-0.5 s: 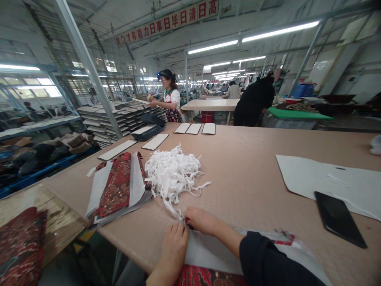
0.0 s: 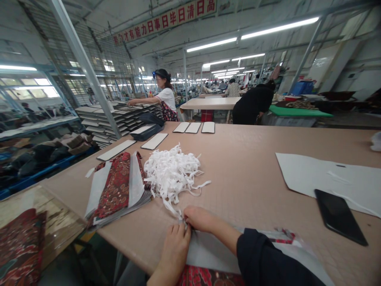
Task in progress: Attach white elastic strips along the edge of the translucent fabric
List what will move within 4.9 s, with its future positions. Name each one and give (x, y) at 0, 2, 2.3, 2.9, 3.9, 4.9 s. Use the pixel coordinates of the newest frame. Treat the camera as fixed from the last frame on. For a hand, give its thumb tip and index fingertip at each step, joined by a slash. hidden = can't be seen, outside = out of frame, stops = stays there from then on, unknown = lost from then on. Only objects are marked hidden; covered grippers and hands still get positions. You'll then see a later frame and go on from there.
red floral fabric panel with translucent edge: hidden (240, 263) (241, 263) (241, 267) (232, 254) (232, 254)
white elastic strip: (201, 185) (201, 185) (201, 185) (201, 185) (197, 188) (230, 187)
left hand: (182, 236)/(189, 225) outside/(224, 284) (227, 242)/(232, 236) (229, 248)/(229, 244) (192, 215)/(194, 214) (178, 194)/(191, 191)
right hand: (188, 220)/(186, 221) (251, 239)/(246, 237) (249, 238)/(244, 235) (259, 256)/(249, 242) (203, 191)/(199, 191) (264, 184)/(261, 186)

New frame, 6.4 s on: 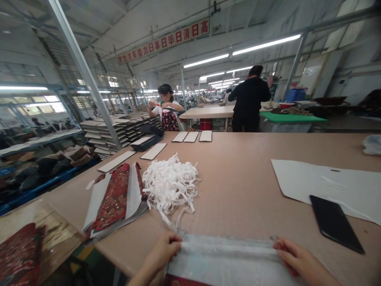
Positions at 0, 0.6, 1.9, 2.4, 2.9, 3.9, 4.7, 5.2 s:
white elastic strip: (227, 247) (229, 243) hidden hidden (230, 242) (225, 237) (228, 238) (225, 240)

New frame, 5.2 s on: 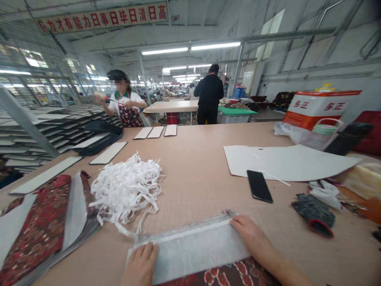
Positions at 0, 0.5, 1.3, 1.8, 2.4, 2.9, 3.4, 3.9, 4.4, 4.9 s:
red floral fabric panel with translucent edge: (196, 256) (214, 248) (233, 248) (236, 248) (234, 248) (235, 248) (229, 247) (222, 248) (198, 250) (203, 252)
left hand: (146, 260)/(160, 245) (200, 229)/(204, 228) (231, 218)/(232, 220) (229, 222)/(234, 216) (228, 221)/(233, 217) (230, 222)/(234, 217) (223, 218)/(227, 218) (213, 230)/(216, 228) (153, 245)/(163, 241) (144, 252)/(151, 247)
right hand: (238, 227)/(230, 226) (242, 221)/(241, 223) (239, 215)/(234, 205) (236, 210)/(235, 214) (235, 211)/(234, 212) (235, 209)/(234, 209) (236, 214)/(229, 213) (232, 226)/(226, 223) (235, 227)/(227, 224) (164, 250)/(160, 251)

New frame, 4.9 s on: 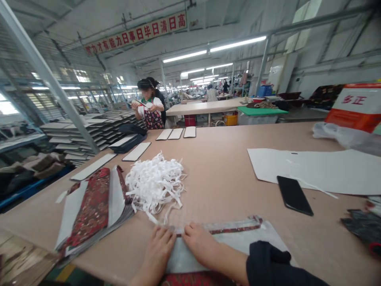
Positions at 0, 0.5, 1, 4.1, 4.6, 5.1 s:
red floral fabric panel with translucent edge: (229, 250) (221, 249) (210, 261) hidden hidden hidden
left hand: (172, 239)/(178, 236) (165, 243)/(170, 236) (164, 245)/(172, 238) unknown
right hand: (190, 241)/(187, 241) (177, 249)/(173, 244) (185, 238)/(183, 240) unknown

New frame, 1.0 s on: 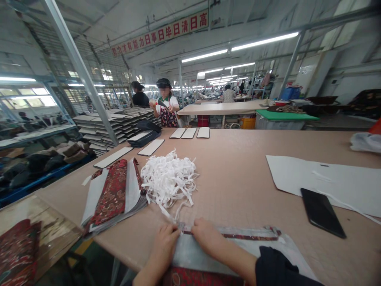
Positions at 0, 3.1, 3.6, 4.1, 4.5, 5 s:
red floral fabric panel with translucent edge: hidden hidden hidden (232, 273) (252, 253) (262, 259)

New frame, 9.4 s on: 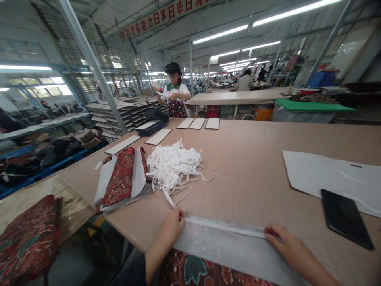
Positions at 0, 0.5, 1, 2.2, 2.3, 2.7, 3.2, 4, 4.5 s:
red floral fabric panel with translucent edge: (219, 256) (219, 256) (219, 256) (219, 256) (219, 256) (219, 256) (248, 248) (289, 266) (290, 268)
white elastic strip: (223, 227) (222, 225) (220, 223) (222, 222) (222, 222) (224, 223) (229, 223) stops
left hand: (180, 220)/(183, 218) (185, 224)/(190, 219) (195, 225)/(206, 222) (238, 233)/(249, 228) (239, 234)/(250, 228) (204, 229)/(213, 224) (216, 222)/(222, 224) (286, 233)/(287, 234) (282, 236)/(290, 234)
right hand: (266, 234)/(266, 237) (267, 230)/(265, 233) (269, 231)/(265, 232) (298, 237)/(290, 229) (294, 234)/(287, 229) (292, 250)/(278, 240) (303, 244)/(299, 244) (300, 236)/(294, 224) (295, 228)/(293, 231)

